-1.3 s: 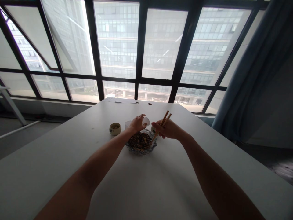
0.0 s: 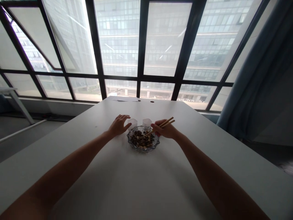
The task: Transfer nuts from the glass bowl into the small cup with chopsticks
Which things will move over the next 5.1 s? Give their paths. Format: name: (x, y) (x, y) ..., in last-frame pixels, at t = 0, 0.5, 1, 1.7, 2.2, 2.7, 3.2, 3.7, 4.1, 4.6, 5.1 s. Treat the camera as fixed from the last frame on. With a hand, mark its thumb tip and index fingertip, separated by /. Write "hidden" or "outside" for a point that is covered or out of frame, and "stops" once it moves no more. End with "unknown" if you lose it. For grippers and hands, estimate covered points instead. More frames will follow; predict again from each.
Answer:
pair of wooden chopsticks: (160, 127) (158, 125) (160, 122) (175, 115) (193, 111) (192, 114) (182, 117) (181, 116) (158, 128) (160, 126) (157, 127)
left hand: (131, 123)/(131, 119) (124, 129)/(117, 120) (122, 131)/(117, 121) (123, 129)/(117, 121) (161, 133)/(159, 121) (159, 134)/(161, 123) (159, 134)/(160, 123) (158, 128)/(157, 118) (127, 121)/(127, 116) (122, 125)/(118, 119) (123, 126)/(118, 120)
right hand: (150, 125)/(155, 132) (150, 122)/(153, 129) (157, 113)/(157, 121) (173, 104)/(170, 113) (191, 102)/(187, 110) (187, 104)/(186, 114) (173, 112)/(175, 119) (174, 106)/(174, 120) (149, 124)/(154, 132) (154, 119)/(157, 128) (149, 122)/(153, 130)

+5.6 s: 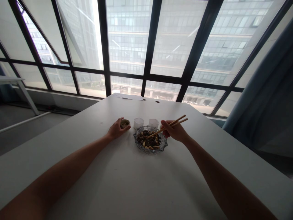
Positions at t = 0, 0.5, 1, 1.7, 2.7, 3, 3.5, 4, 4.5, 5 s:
pair of wooden chopsticks: (167, 128) (166, 128) (166, 128) (180, 120) (185, 118) (188, 117) (190, 118) (185, 120) (164, 129) (166, 126)
translucent plastic cup: (153, 123) (153, 123) (153, 123) (153, 123) (153, 123) (153, 123) (158, 119) (154, 122) stops
left hand: (130, 127)/(124, 118) (130, 126)/(124, 118) (130, 127)/(124, 119) (130, 126)/(125, 118) (139, 124)/(138, 114) (152, 123)/(149, 114) (157, 125)/(161, 113) (155, 125)/(155, 115) (141, 119)/(140, 117) (134, 127)/(132, 121)
right hand: (161, 120)/(162, 130) (160, 121)/(161, 131) (160, 122)/(161, 131) (179, 109)/(176, 119) (186, 107)/(180, 117) (188, 107)/(183, 116) (188, 109)/(182, 118) (182, 109)/(178, 121) (155, 125)/(158, 132) (161, 119)/(160, 128)

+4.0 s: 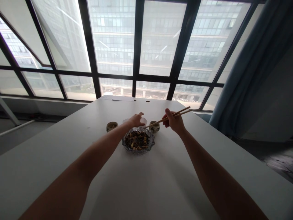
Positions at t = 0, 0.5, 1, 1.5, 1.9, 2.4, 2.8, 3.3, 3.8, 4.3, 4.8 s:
pair of wooden chopsticks: (168, 118) (150, 128) (151, 126) (148, 128) (154, 124) (161, 119) (164, 118) (159, 120) (173, 115) (185, 117) (183, 118)
left hand: (144, 125)/(144, 115) (129, 121)/(128, 118) (122, 129)/(121, 123) (122, 129)/(121, 123) (119, 128)/(114, 120) (120, 127)/(115, 118) (130, 125)/(127, 115) (132, 125)/(132, 114) (132, 122)/(128, 114) (155, 133)/(156, 121) (155, 132)/(157, 121)
right hand: (165, 108)/(163, 120) (140, 125)/(145, 132) (145, 118)/(146, 128) (141, 123)/(143, 130) (153, 113)/(151, 123) (160, 110)/(156, 119) (164, 108)/(160, 118) (157, 113)/(153, 120) (173, 105)/(168, 114) (186, 107)/(181, 116) (181, 109)/(177, 118)

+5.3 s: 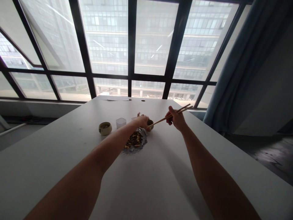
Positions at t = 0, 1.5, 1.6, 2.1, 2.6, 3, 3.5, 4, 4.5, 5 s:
pair of wooden chopsticks: (171, 116) (156, 119) (156, 118) (125, 118) (145, 122) (152, 130) (147, 137) (145, 137) (145, 136) (149, 131)
left hand: (150, 132)/(149, 122) (111, 133)/(106, 122) (111, 133)/(106, 122) (113, 134)/(109, 122) (112, 134)/(106, 124) stops
right hand: (170, 105)/(166, 117) (157, 107)/(156, 117) (157, 106)/(154, 117) (120, 109)/(123, 119) (137, 118)/(141, 125) (146, 123)/(146, 131) (140, 133)/(142, 140) (137, 133)/(142, 140) (136, 134)/(139, 138) (144, 125)/(145, 132)

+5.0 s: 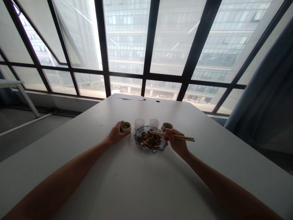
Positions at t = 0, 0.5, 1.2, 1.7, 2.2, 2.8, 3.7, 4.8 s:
pair of wooden chopsticks: (172, 136) (175, 134) (199, 125) (201, 127) (202, 126) (185, 128) (175, 136) (174, 137)
left hand: (130, 132)/(124, 122) (129, 131)/(123, 122) (170, 135)/(167, 121) (168, 135)/(172, 123) (172, 135)/(169, 125) (150, 122)/(149, 116) (129, 131)/(124, 123) (130, 131)/(125, 124)
right hand: (166, 129)/(166, 136) (176, 126)/(171, 132) (203, 117)/(200, 124) (206, 118)/(202, 126) (204, 117)/(196, 125) (186, 118)/(180, 128) (176, 127)/(174, 134) (176, 129)/(172, 136)

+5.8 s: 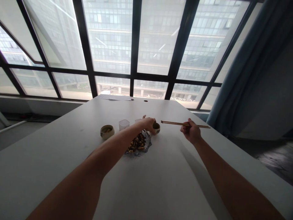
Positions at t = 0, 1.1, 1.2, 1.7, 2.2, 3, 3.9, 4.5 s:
pair of wooden chopsticks: (185, 125) (176, 125) (170, 127) (161, 136) (158, 142) (160, 136) stops
left hand: (155, 135)/(156, 124) (140, 126)/(140, 119) (127, 126)/(127, 121) (112, 135)/(108, 124) (112, 135)/(108, 124) (112, 137)/(108, 126) (113, 136)/(108, 127) (113, 135)/(108, 126)
right hand: (188, 116)/(187, 124) (178, 114)/(172, 124) (167, 118)/(165, 127) (155, 130)/(154, 137) (150, 136)/(151, 142) (161, 127)/(158, 133) stops

